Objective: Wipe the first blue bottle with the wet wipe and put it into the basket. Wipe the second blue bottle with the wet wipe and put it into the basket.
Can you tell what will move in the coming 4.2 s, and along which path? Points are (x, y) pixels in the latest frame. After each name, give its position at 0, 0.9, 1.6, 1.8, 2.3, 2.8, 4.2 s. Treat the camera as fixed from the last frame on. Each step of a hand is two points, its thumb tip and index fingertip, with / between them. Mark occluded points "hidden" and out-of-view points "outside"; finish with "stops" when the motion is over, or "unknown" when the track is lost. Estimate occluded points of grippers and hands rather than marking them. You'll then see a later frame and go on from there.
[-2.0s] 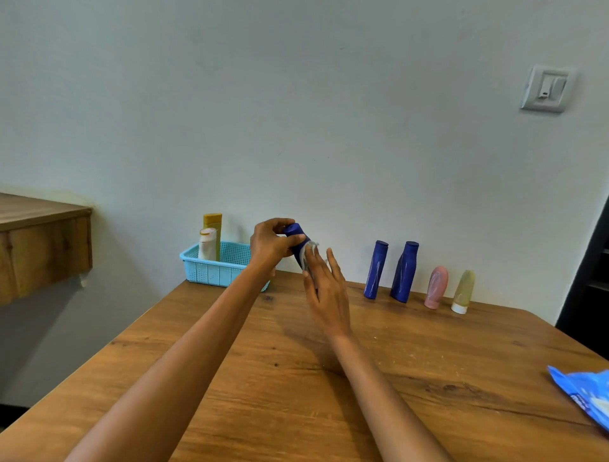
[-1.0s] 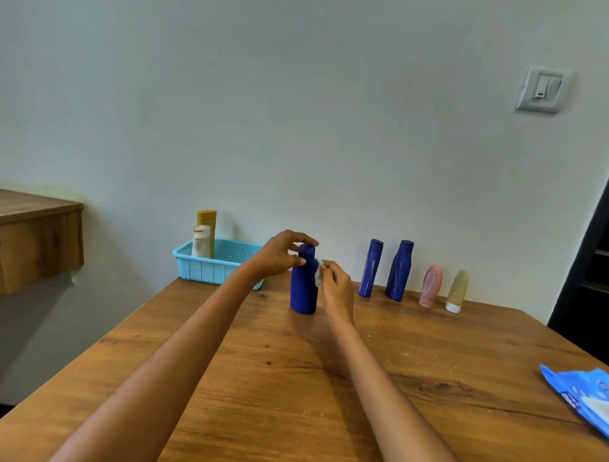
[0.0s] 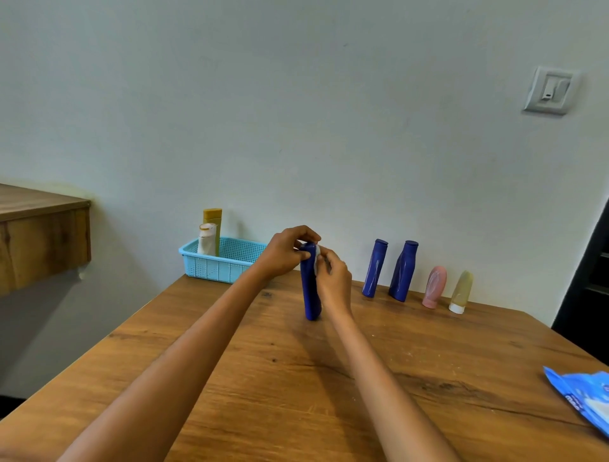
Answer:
dark blue bottle: (309, 283) (301, 279) (300, 255) (283, 209) (226, 225) (227, 235) (226, 231)
white wet wipe: (318, 257) (314, 295) (324, 274) (307, 250) (276, 242) (269, 245) (303, 228)
left hand: (304, 253)/(317, 240) (293, 251)/(301, 236) (288, 232)/(295, 216) (272, 186)/(283, 172) (222, 204)/(234, 199) (226, 217)/(236, 207) (287, 219)/(289, 214)
right hand: (320, 254)/(315, 249) (317, 288)/(312, 288) (326, 270)/(324, 260) (309, 248)/(313, 233) (278, 240)/(275, 229) (272, 243)/(270, 231) (306, 229)/(303, 221)

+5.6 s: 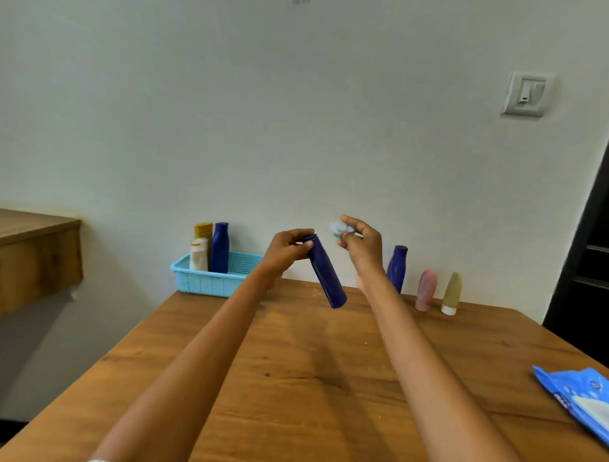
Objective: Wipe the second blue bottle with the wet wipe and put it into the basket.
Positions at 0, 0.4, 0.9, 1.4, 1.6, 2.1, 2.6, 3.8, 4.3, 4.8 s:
dark blue bottle: (325, 272) (290, 254) (287, 249) (279, 249) (279, 249) (295, 249) (290, 250) (288, 261) (283, 253) (264, 246)
white wet wipe: (341, 230) (286, 237) (296, 238) (280, 239) (276, 243) (295, 229) (288, 234) (293, 241) (298, 260) (294, 272)
left hand: (309, 244)/(312, 233) (274, 226)/(275, 211) (271, 219)/(271, 208) (266, 216)/(261, 207) (267, 216)/(262, 207) (277, 219)/(280, 204) (274, 221)/(276, 206) (277, 231)/(276, 219) (268, 225)/(266, 212) (244, 216)/(239, 211)
right hand: (343, 231)/(343, 216) (281, 232)/(289, 231) (290, 232)/(292, 227) (273, 236)/(278, 232) (269, 247)/(270, 240) (292, 227)/(295, 221) (289, 233)/(290, 225) (291, 235)/(292, 226) (294, 249)/(293, 243) (288, 262)/(287, 258)

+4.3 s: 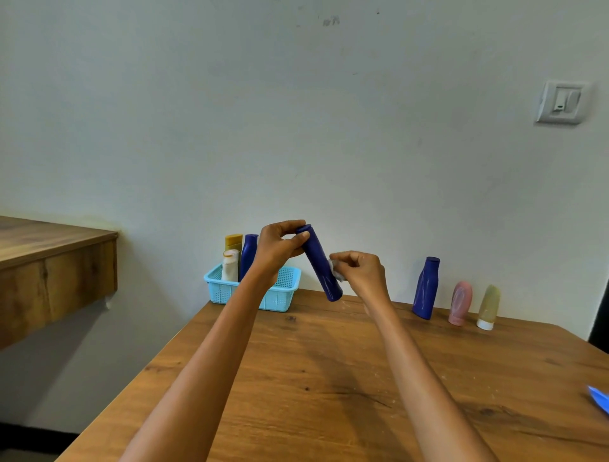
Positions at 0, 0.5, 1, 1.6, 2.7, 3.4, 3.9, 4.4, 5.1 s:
dark blue bottle: (320, 264) (300, 257) (299, 261) (299, 251) (316, 286) (320, 299) (319, 306) (318, 306) (314, 308)
white wet wipe: (336, 271) (331, 283) (316, 278) (330, 279) (328, 263) (337, 275) (337, 276) (331, 311) (331, 275)
left hand: (306, 236)/(303, 224) (282, 228)/(276, 222) (286, 229)/(278, 224) (275, 224)/(273, 215) (313, 254)/(314, 236) (321, 270)/(326, 247) (321, 276)/(326, 255) (319, 276)/(324, 265) (315, 270)/(319, 265)
right hand: (332, 260)/(330, 255) (324, 274)/(324, 269) (310, 277)/(308, 267) (323, 274)/(325, 260) (328, 254)/(335, 250) (338, 272)/(340, 256) (332, 271)/(339, 260) (331, 313)/(326, 302) (332, 267)/(333, 260)

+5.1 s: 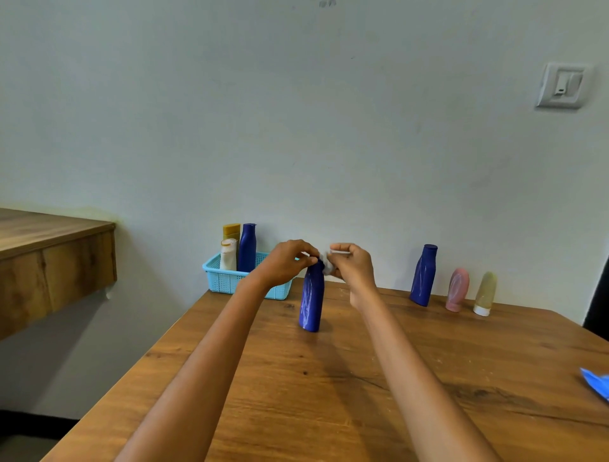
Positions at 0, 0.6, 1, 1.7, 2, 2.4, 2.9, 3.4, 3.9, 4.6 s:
white wet wipe: (328, 263) (323, 267) (321, 263) (323, 268) (325, 278) (321, 272) (321, 273) (321, 277) (329, 265) (329, 254)
left hand: (312, 258)/(316, 254) (313, 255)/(313, 255) (306, 259)/(311, 253) (313, 260)/(312, 257) (309, 258)/(311, 257) (312, 257)/(308, 258) (311, 255)/(309, 257) (316, 258)/(310, 259) (320, 265)/(311, 252) (330, 270)/(324, 244)
right hand: (330, 255)/(330, 248) (324, 264)/(321, 256) (323, 256)/(332, 246) (323, 262)/(329, 256) (324, 271)/(331, 264) (320, 267)/(326, 260) (317, 270)/(324, 260) (319, 271)/(331, 259) (331, 256)/(339, 250) (322, 252)/(331, 241)

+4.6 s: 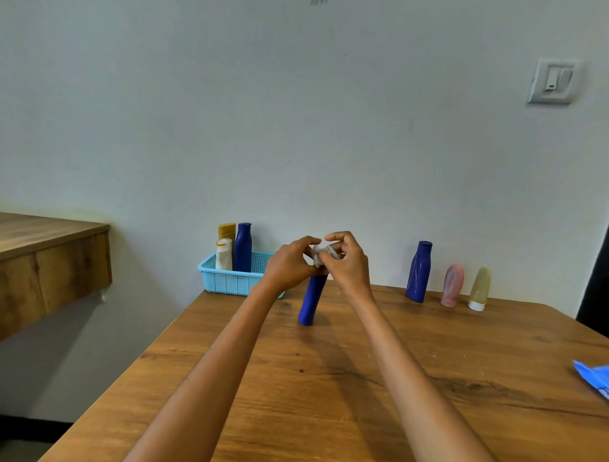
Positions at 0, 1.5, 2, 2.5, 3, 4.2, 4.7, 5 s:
dark blue bottle: (314, 291) (290, 252) (298, 265) (292, 258) (298, 270) (295, 248) (310, 277) (305, 283)
white wet wipe: (324, 251) (303, 271) (298, 253) (299, 267) (308, 261) (307, 275) (319, 263) (318, 289)
left hand: (326, 268)/(319, 242) (283, 227)/(283, 219) (290, 233)/(292, 225) (284, 228)/(283, 227) (295, 238)/(294, 237) (289, 230)/(279, 224) (309, 248)/(307, 240) (305, 254)/(305, 247)
right hand: (317, 249)/(326, 239) (308, 271)/(305, 267) (302, 248)/(305, 242) (298, 263)/(301, 259) (304, 254)/(303, 250) (312, 263)/(318, 260) (325, 252)/(327, 242) (322, 279)/(319, 274)

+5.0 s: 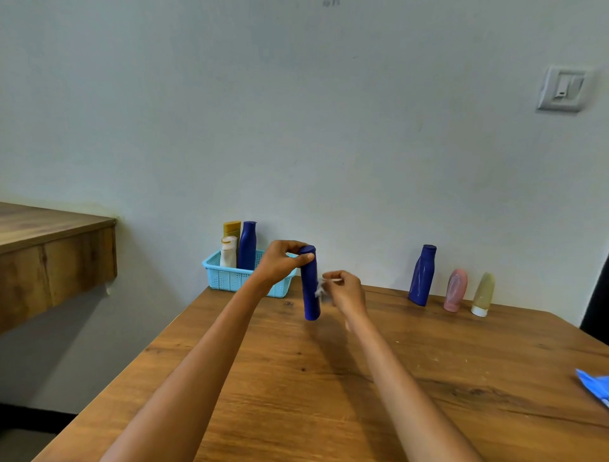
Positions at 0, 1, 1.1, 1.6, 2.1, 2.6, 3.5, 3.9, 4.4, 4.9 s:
dark blue bottle: (309, 283) (313, 293) (312, 293) (311, 292) (306, 291) (304, 290) (304, 288) (308, 289) (309, 289) (301, 254)
white wet wipe: (322, 290) (328, 310) (328, 299) (324, 294) (320, 269) (312, 268) (304, 286) (314, 271) (323, 294) (315, 266)
left hand: (310, 254)/(309, 247) (319, 263)/(318, 258) (315, 261)/(318, 256) (324, 262)/(315, 258) (308, 262)/(307, 255) (304, 260)/(303, 254) (298, 261)/(291, 255) (305, 260)/(301, 255) (307, 261)/(308, 245) (293, 226)/(287, 209)
right hand: (326, 279)/(323, 275) (329, 299)/(321, 297) (329, 294)/(321, 285) (329, 288)/(320, 288) (324, 266)/(323, 263) (319, 260)/(319, 261) (307, 281)/(310, 279) (321, 264)/(326, 264) (325, 282)/(324, 284) (315, 259)/(318, 256)

